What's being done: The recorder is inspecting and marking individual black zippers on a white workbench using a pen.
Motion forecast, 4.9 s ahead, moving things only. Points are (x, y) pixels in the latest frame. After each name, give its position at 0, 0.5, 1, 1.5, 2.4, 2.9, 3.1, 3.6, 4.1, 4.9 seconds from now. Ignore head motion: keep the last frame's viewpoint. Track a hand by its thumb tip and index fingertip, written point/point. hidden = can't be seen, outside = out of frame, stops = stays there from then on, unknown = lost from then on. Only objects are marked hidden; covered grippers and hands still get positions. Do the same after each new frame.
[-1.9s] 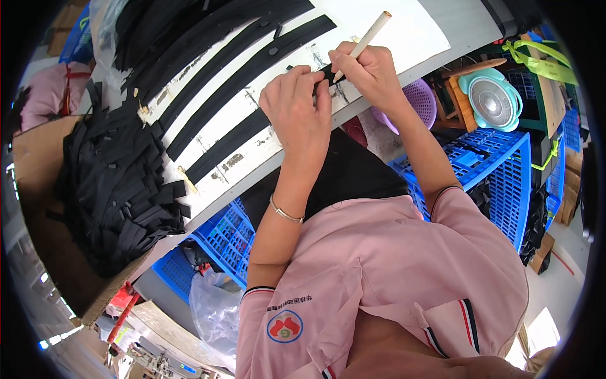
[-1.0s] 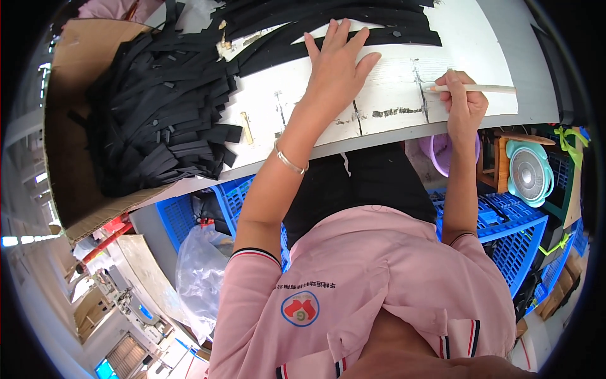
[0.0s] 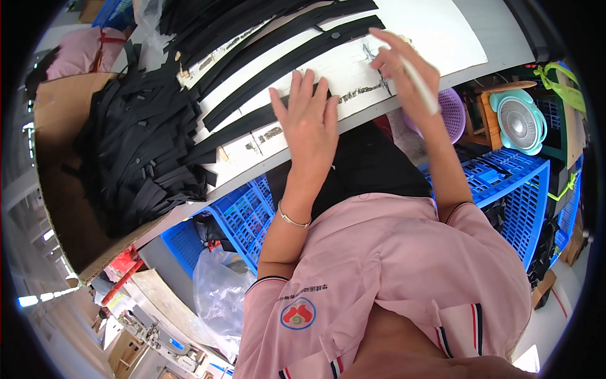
white marking pencil: (417, 81) (393, 105) (410, 104) (433, 94) (290, 97) (287, 101) (287, 102) (341, 73) (356, 64) (351, 70)
black zipper: (232, 131) (286, 105) (292, 108) (312, 96) (303, 102) (301, 103) (303, 101) (305, 99) (305, 100) (311, 96)
left hand: (332, 102)/(323, 83) (310, 124)/(290, 98) (325, 126)/(304, 96) (288, 147)/(255, 127) (289, 144)/(250, 124) (290, 143)/(250, 126) (290, 143)/(251, 125) (287, 145)/(249, 126) (337, 139)/(295, 101) (335, 135)/(308, 102)
right hand: (377, 55)/(372, 38) (378, 92)/(376, 70) (392, 91)/(392, 64) (419, 73)/(414, 55) (258, 110)/(261, 109) (257, 113)/(261, 113) (261, 118)/(265, 122) (304, 82)/(300, 92) (323, 66)/(320, 75) (320, 80)/(324, 89)

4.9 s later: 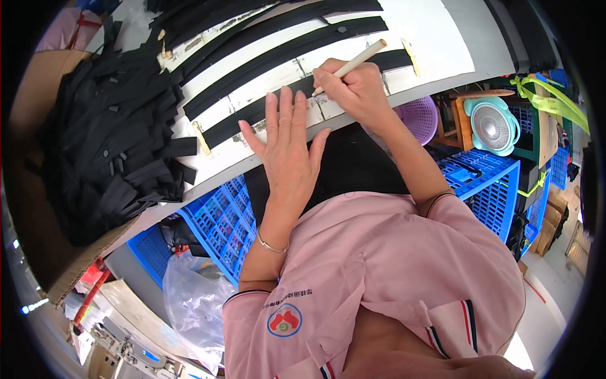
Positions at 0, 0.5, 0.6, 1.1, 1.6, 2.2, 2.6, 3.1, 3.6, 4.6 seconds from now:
white marking pencil: (349, 66) (421, 48) (420, 48) (411, 49) (413, 51) (421, 55) (421, 55) (422, 54) (419, 51) (420, 93)
black zipper: (279, 55) (279, 55) (279, 55) (279, 55) (279, 55) (279, 55) (267, 15) hidden hidden hidden
black zipper: (303, 90) (307, 87) (307, 87) (309, 86) (310, 86) (303, 89) (274, 24) stops
black zipper: hidden hidden hidden hidden hidden hidden hidden (121, 174) (165, 152) (297, 86)
black zipper: (271, 29) (271, 29) (271, 29) (271, 29) (271, 29) (271, 29) (261, 6) hidden hidden hidden
left hand: (325, 131)/(300, 96) (318, 131)/(296, 100) (324, 123)/(304, 96) (364, 72)/(360, 65) (362, 72)/(361, 65) (335, 91)/(342, 65) (277, 33)/(293, 2) (229, 115)/(232, 97) (252, 118)/(249, 108) (275, 130)/(235, 110)
right hand: (317, 74)/(318, 84) (394, 42)/(384, 50) (392, 41)/(381, 50) (383, 44)/(373, 51) (384, 46)/(377, 56) (394, 51)/(385, 61) (395, 47)/(385, 57) (395, 44)/(386, 54) (391, 44)/(382, 49) (404, 75)/(404, 54)

